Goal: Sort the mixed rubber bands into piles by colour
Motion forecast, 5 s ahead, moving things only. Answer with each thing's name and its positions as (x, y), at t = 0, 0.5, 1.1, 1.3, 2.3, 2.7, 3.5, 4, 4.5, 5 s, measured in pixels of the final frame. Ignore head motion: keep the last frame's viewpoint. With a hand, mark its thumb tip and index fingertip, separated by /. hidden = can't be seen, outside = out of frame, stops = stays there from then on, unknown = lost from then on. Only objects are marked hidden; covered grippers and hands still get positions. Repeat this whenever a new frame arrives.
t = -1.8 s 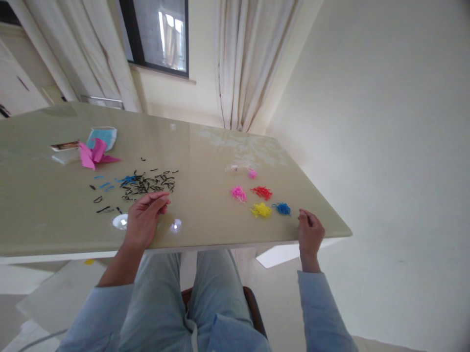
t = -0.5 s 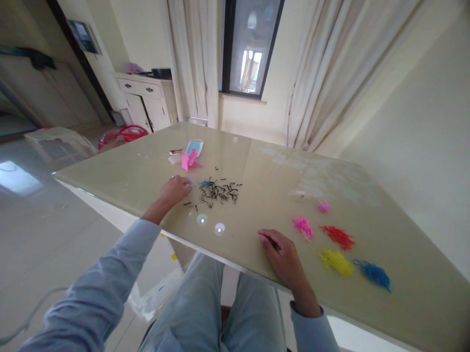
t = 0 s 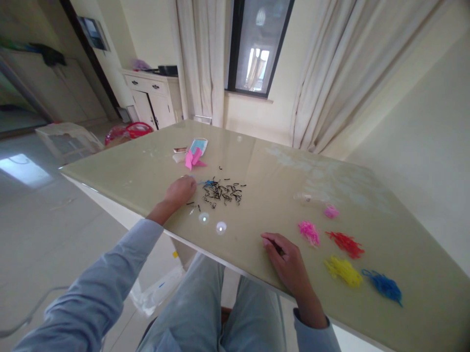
blue rubber band: (216, 194) (231, 199) (266, 208) (269, 209) (407, 266) hidden hidden hidden hidden hidden
left hand: (196, 183)/(195, 187) (233, 204)/(231, 205) (271, 213)/(264, 219) (274, 214)/(267, 220) (401, 257)/(389, 267) (394, 272)/(385, 274) (386, 270)/(388, 276) (251, 222)/(250, 223) (241, 231)/(244, 231) (238, 230)/(242, 235)
right hand: (267, 240)/(261, 237) (267, 241)/(260, 238) (268, 241)/(259, 238) (268, 242)/(259, 239) (263, 240)/(256, 238) (264, 239)/(257, 238) (259, 243)/(255, 241) (267, 243)/(260, 242) (247, 213)/(246, 209) (206, 182)/(202, 181)

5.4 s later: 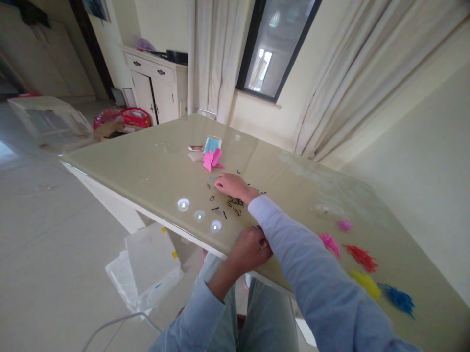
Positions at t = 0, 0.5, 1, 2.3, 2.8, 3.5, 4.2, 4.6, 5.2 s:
blue rubber band: (225, 185) (239, 180) (293, 216) (400, 291) (419, 305) hidden hidden hidden hidden
blue rubber band: (213, 179) (213, 179) (213, 179) (213, 179) (213, 179) (213, 179) hidden hidden (262, 205)
left hand: (268, 246)/(270, 248) (274, 246)/(273, 250) (270, 235)/(268, 241) (272, 240)/(265, 239) (273, 241)/(266, 241) (275, 240)/(268, 242) (222, 186)/(220, 184) (208, 178)/(209, 179) (263, 209)/(256, 213)
right hand: (218, 186)/(217, 191) (238, 184)/(239, 183) (298, 220)/(291, 217) (409, 297)/(405, 292) (425, 304)/(426, 301) (400, 306)/(392, 293) (342, 281)/(331, 272) (336, 281)/(327, 273) (335, 281)/(326, 274)

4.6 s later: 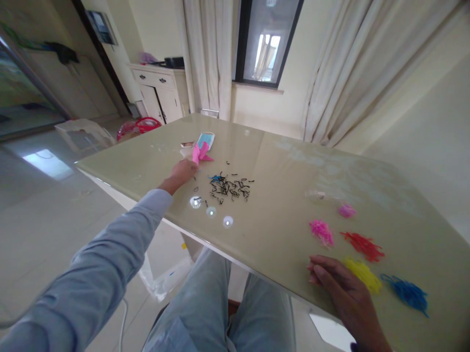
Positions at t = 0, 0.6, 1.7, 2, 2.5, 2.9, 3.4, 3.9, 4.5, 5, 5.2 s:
blue rubber band: hidden (228, 190) (403, 275) (445, 288) (424, 290) hidden hidden hidden hidden hidden hidden
left hand: (196, 171)/(198, 172) (229, 194)/(225, 198) (406, 276)/(387, 284) (435, 286)/(426, 291) (415, 284)/(413, 294) (412, 282)/(411, 287) (274, 251)/(279, 248) (251, 222)/(253, 230) (258, 239)/(255, 244) (257, 233)/(255, 238) (256, 231)/(255, 236)
right hand: (316, 268)/(311, 260) (315, 268)/(309, 261) (301, 267)/(294, 265) (292, 269)/(287, 258) unknown

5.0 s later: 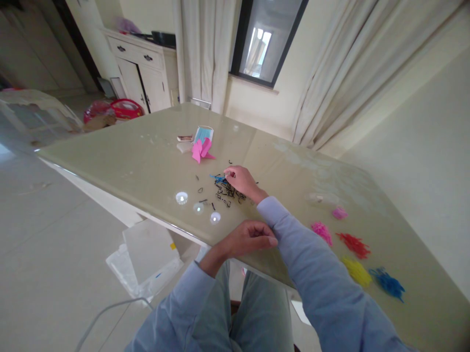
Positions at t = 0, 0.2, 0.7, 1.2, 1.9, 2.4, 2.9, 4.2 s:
blue rubber band: hidden hidden (218, 180) (226, 175) (281, 200) (331, 223) (410, 285) (399, 288)
left hand: (280, 242)/(272, 245) (280, 240)/(272, 243) (280, 239)/(273, 242) (278, 235)/(272, 239) (274, 232)/(267, 238) (272, 231)/(267, 236) (272, 236)/(267, 240) (267, 238)/(263, 238)
right hand: (227, 175)/(222, 175) (223, 178)/(219, 177) (221, 179)/(219, 181) (226, 176)/(226, 176) (288, 206)/(280, 201) (336, 228)/(326, 226) (413, 288)/(412, 284) (410, 292)/(401, 285)

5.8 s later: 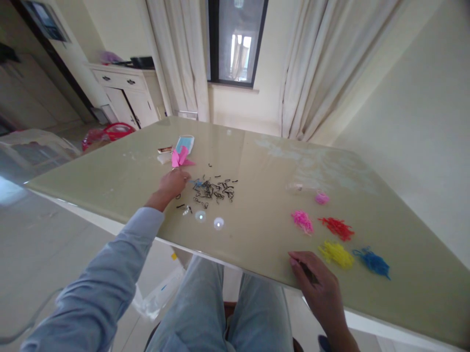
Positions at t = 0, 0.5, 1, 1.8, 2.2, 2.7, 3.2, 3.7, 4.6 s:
blue rubber band: hidden hidden (244, 200) (341, 228) (363, 248) (386, 270) hidden hidden hidden
left hand: (185, 179)/(189, 179) (185, 179)/(187, 182) (247, 202)/(240, 207) (332, 227)/(336, 233) (377, 255)/(375, 256) (381, 265)/(371, 266) (315, 236)/(314, 239) (241, 221)/(240, 226) (235, 220)/(237, 225)
right hand: (294, 262)/(289, 259) (293, 262)/(288, 258) (292, 261)/(287, 258) (290, 260)/(283, 259) (277, 260)/(273, 256) (278, 261)/(273, 257) (292, 266)/(283, 259) (278, 243)/(272, 239) (203, 180)/(201, 185)

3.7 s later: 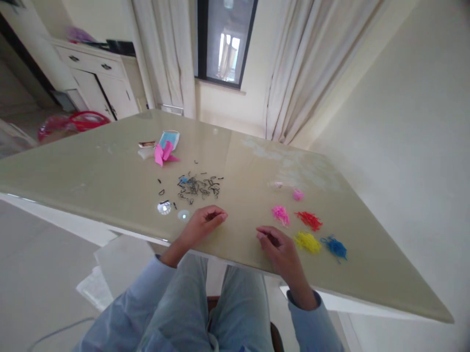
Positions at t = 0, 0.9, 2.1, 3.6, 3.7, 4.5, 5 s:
blue rubber band: hidden (186, 177) (231, 187) (287, 228) (307, 238) (346, 257) hidden
right hand: (260, 234)/(255, 231) (189, 176)/(187, 181) (229, 191)/(229, 198) (293, 234)/(288, 243) (308, 244)/(303, 251) (355, 262)/(350, 264) (342, 262)/(338, 259)

